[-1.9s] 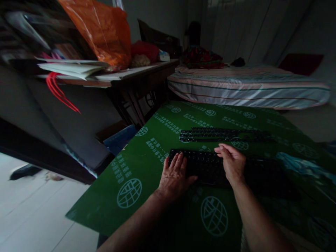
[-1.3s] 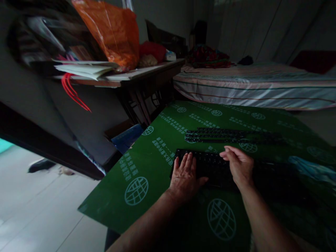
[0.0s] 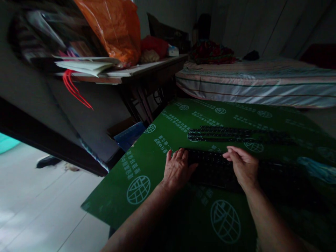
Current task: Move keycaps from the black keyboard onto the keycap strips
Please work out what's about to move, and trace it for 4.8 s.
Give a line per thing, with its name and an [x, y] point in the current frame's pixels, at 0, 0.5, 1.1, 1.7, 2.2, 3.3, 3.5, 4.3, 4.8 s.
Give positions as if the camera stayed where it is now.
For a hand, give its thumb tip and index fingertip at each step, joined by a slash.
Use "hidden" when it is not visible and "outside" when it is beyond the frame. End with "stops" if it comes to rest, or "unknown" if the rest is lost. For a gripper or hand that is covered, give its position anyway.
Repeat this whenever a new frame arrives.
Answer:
black keycap: [202, 128] [202, 128] [202, 128] [202, 128] [202, 127] [202, 122] [203, 124] [193, 160] [191, 162]
left hand: [196, 164]/[189, 152] [179, 173]/[175, 162] [180, 164]/[177, 155] [179, 165]/[177, 155] [179, 166]/[177, 155] [179, 166]/[177, 156] [180, 165]/[177, 156] [182, 165]/[180, 157] [182, 166]/[180, 158]
right hand: [229, 149]/[227, 147] [229, 149]/[227, 146] [227, 149]/[226, 148] [205, 127]/[202, 129] [202, 127]/[200, 128] [200, 123]/[200, 124] [199, 125]/[198, 126] [195, 161]/[191, 160] [193, 163]/[188, 161]

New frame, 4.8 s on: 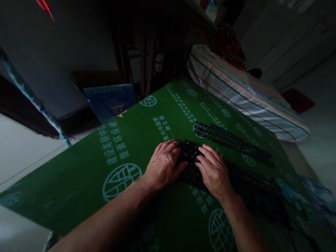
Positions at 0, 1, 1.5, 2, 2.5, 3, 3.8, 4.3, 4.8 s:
right hand: [200, 162]/[194, 159] [200, 162]/[194, 159] [196, 165]/[194, 158] [193, 170]/[193, 158] [196, 170]/[195, 161] [199, 167]/[197, 159] [214, 125]/[211, 124] [211, 124]/[208, 124] [210, 123]/[208, 121]

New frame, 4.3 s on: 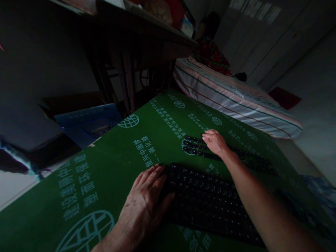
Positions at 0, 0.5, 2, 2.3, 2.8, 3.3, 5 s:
black keycap: [204, 135] [205, 134] [196, 190] [195, 191] hidden hidden hidden
right hand: [204, 137]/[201, 137] [202, 136]/[200, 133] [198, 191]/[192, 189] [198, 193]/[191, 190] [195, 197]/[190, 188] [190, 204]/[188, 187] [197, 195]/[199, 188]

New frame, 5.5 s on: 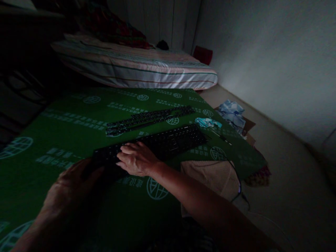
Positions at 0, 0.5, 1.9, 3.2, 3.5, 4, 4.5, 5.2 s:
black keycap: [134, 115] [134, 115] [134, 115] [133, 118] [134, 118] [132, 126] [131, 158] [126, 161]
right hand: [116, 166]/[122, 161] [119, 165]/[121, 162] [135, 130]/[131, 130] [132, 119]/[130, 120] [132, 121]/[130, 121] [126, 133]/[123, 131] [130, 161]/[125, 161] [127, 162]/[123, 164]

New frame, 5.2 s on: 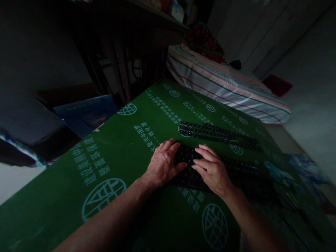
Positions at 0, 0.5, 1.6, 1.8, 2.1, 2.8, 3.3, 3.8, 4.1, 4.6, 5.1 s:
right hand: [194, 165]/[191, 164] [195, 164]/[190, 163] [195, 169]/[190, 163] [193, 174]/[191, 162] [193, 173]/[192, 161] [201, 171]/[198, 162] [198, 171]/[195, 162] [210, 133]/[208, 129] [202, 127]/[203, 123] [201, 124]/[201, 123] [204, 120]/[202, 120]

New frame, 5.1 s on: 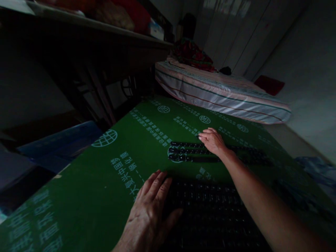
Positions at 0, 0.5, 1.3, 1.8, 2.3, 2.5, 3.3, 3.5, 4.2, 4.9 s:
black keycap: [200, 137] [200, 136] [204, 204] [200, 207] hidden hidden hidden hidden hidden hidden
left hand: [175, 207]/[171, 179] [175, 207]/[171, 179] [183, 208]/[174, 179] [184, 208]/[175, 179] [185, 208]/[177, 179] [185, 208]/[177, 179] [185, 208]/[176, 178] [185, 208]/[176, 179] [182, 205]/[174, 178] [178, 206]/[177, 184]
right hand: [200, 137]/[198, 136] [198, 138]/[196, 136] [205, 206]/[198, 203] [202, 209]/[197, 205] [199, 219]/[196, 204] [197, 226]/[195, 204] [200, 229]/[199, 209] [200, 228]/[199, 209] [221, 214]/[215, 199] [222, 180]/[217, 172]

